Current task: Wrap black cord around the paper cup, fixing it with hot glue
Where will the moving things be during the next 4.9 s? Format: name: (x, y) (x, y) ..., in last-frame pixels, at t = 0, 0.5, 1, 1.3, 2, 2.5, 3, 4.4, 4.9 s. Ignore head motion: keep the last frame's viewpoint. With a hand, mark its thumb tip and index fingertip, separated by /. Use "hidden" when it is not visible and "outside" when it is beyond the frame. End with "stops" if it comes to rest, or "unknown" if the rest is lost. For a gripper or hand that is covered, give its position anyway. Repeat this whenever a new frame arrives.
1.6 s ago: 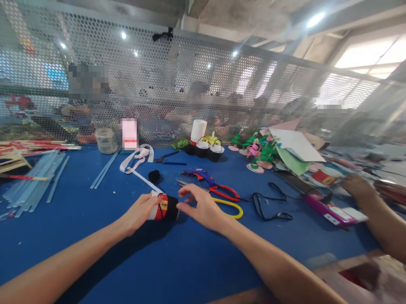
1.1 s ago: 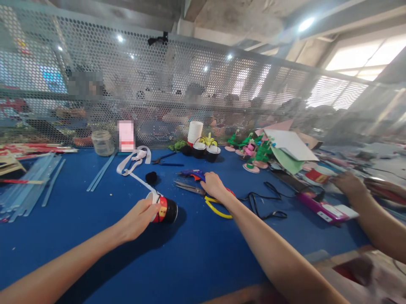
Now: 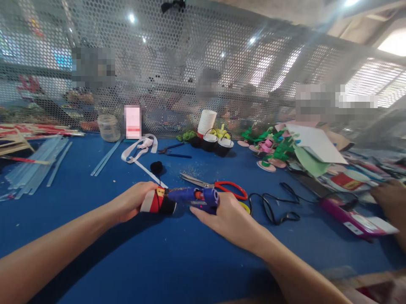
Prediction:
blue hot glue gun: (195, 198) (193, 204) (194, 203) (195, 203) (198, 197) (200, 199) (199, 197) (193, 213) (193, 213)
right hand: (196, 208)/(200, 212) (195, 212)/(202, 218) (198, 212)/(202, 217) (197, 212)/(205, 219) (199, 207)/(203, 213) (199, 207)/(207, 215) (200, 206)/(206, 214) (199, 221)/(198, 224) (200, 220)/(202, 225)

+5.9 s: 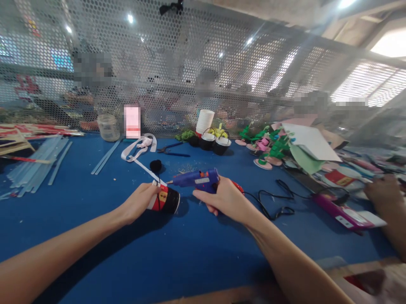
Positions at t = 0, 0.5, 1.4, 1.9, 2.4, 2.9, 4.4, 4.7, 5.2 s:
red and white paper cup wrapped in black cord: (164, 199) (163, 195) (159, 192) (173, 205) (179, 217) (169, 203) (168, 204) (172, 204) (173, 205)
blue hot glue gun: (198, 180) (201, 164) (204, 168) stops
left hand: (162, 188)/(165, 197) (159, 186)/(162, 196) (156, 179)/(158, 183) (170, 197)/(172, 211) (178, 213)/(174, 231) (171, 190)/(172, 200) (168, 188)/(166, 197) (172, 192)/(168, 206) (173, 196)/(170, 209)
right hand: (196, 191)/(202, 195) (197, 167)/(201, 174) (171, 199)/(178, 199) (185, 179)/(184, 184) (169, 195)/(172, 195) (174, 174)/(176, 174) (176, 167)/(176, 168) (175, 169)/(175, 169) (174, 174)/(173, 174)

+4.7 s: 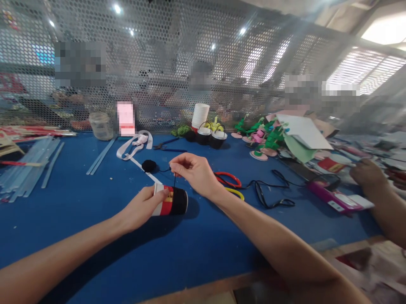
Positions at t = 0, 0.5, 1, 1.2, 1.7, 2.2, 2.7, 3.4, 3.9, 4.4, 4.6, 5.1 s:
red and white paper cup wrapped in black cord: (170, 200) (171, 201) (171, 200) (171, 201) (171, 202) (172, 208) (170, 208) (169, 207) (170, 215) stops
ball of black cord: (148, 165) (148, 165) (148, 165) (148, 165) (148, 165) (148, 167) (158, 153) (140, 144) (139, 144) (152, 141) (156, 136) (159, 136)
left hand: (169, 188)/(166, 202) (170, 192)/(168, 205) (169, 196)/(169, 205) (170, 196)/(167, 208) (168, 200)/(159, 214) (170, 213)/(166, 227) (169, 212)/(162, 225) (168, 209)/(163, 220) (166, 220)/(158, 229) (166, 221)/(157, 226) stops
right hand: (171, 165)/(171, 165) (170, 170)/(170, 170) (168, 176)/(167, 177) (168, 177)/(167, 179) (167, 180)/(166, 181) (149, 171)/(149, 159) (161, 142)/(156, 151) (168, 129)/(161, 135) (137, 144)/(137, 140) (153, 145)/(154, 139) (157, 139)/(158, 136) (159, 138)/(159, 134)

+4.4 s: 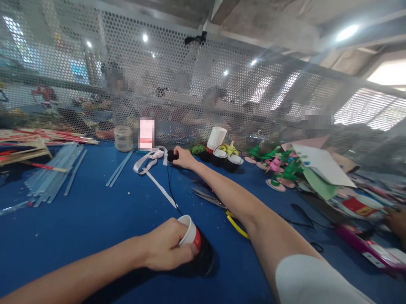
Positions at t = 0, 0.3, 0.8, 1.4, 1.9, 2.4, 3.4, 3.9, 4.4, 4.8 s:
red and white paper cup wrapped in black cord: (196, 244) (195, 243) (194, 240) (191, 231) (172, 212) stops
ball of black cord: (172, 156) (176, 152) (178, 152) (175, 155) (177, 166) (175, 176) (176, 177) (173, 181) (169, 175) (178, 162)
left hand: (192, 250)/(185, 256) (192, 249)/(184, 254) (190, 247)/(183, 252) (189, 230)/(183, 240) (174, 186)/(167, 178) (176, 183)/(171, 177) (170, 180)/(169, 174) (177, 184)/(176, 175) (163, 166)/(164, 165) (168, 169)/(165, 171)
right hand: (172, 160)/(173, 154) (176, 155)/(177, 151) (177, 154)/(178, 150) (174, 152)/(174, 149) (183, 171)/(182, 161) (180, 180)/(180, 177) (186, 179)/(179, 169) (184, 181)/(176, 172) (181, 176)/(173, 167) (172, 160)/(172, 162)

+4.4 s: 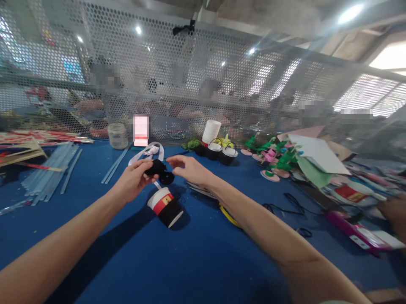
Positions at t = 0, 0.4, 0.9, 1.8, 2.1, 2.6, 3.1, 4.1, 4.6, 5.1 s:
red and white paper cup wrapped in black cord: (166, 208) (166, 208) (167, 208) (182, 213) (186, 223) (178, 217) (176, 214) (175, 211) (183, 215) (177, 214)
blue hot glue gun: (211, 179) (211, 179) (211, 179) (211, 179) (211, 179) (211, 179) (211, 179) (211, 179) (208, 175) (220, 184)
ball of black cord: (159, 171) (170, 158) (176, 155) (188, 150) stops
left hand: (153, 163)/(155, 162) (158, 165)/(156, 167) (169, 198)/(168, 206) (187, 212)/(188, 215) (190, 207)/(188, 226) (180, 198)/(180, 206) (176, 197)/(177, 203) (177, 197)/(176, 204) (181, 204)/(181, 217) (173, 201)/(175, 211)
right hand: (172, 172)/(165, 163) (164, 157)/(165, 158) (177, 144)/(177, 150) (192, 227)/(183, 195) (192, 212)/(179, 201) (187, 220)/(184, 208) (189, 216)/(190, 222) (213, 178)/(215, 186) (208, 176)/(209, 173) (217, 195)/(214, 199)

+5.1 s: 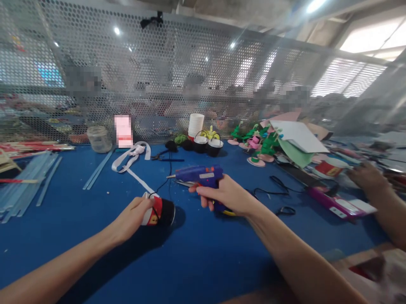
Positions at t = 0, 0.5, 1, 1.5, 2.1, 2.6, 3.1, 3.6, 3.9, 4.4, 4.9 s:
blue hot glue gun: (200, 177) (193, 201) (193, 208) (192, 214) (194, 209) (196, 205) (196, 200) (198, 200) (197, 205) (192, 218) (195, 210)
left hand: (155, 199)/(157, 210) (155, 196)/(156, 205) (157, 197)/(162, 206) (157, 198)/(161, 207) (156, 198)/(161, 209) (157, 200)/(159, 217) (157, 202)/(151, 220) (157, 205)/(149, 221) (157, 202)/(153, 220) (155, 200)/(161, 213) (156, 201)/(162, 214)
right hand: (197, 187)/(195, 192) (191, 214)/(195, 215) (193, 218)/(203, 222) (194, 221)/(201, 226) (194, 218)/(203, 223) (194, 216)/(205, 222) (194, 213)/(204, 218) (194, 213)/(203, 218) (194, 215)/(205, 221) (195, 223)/(204, 230) (195, 219)/(206, 225)

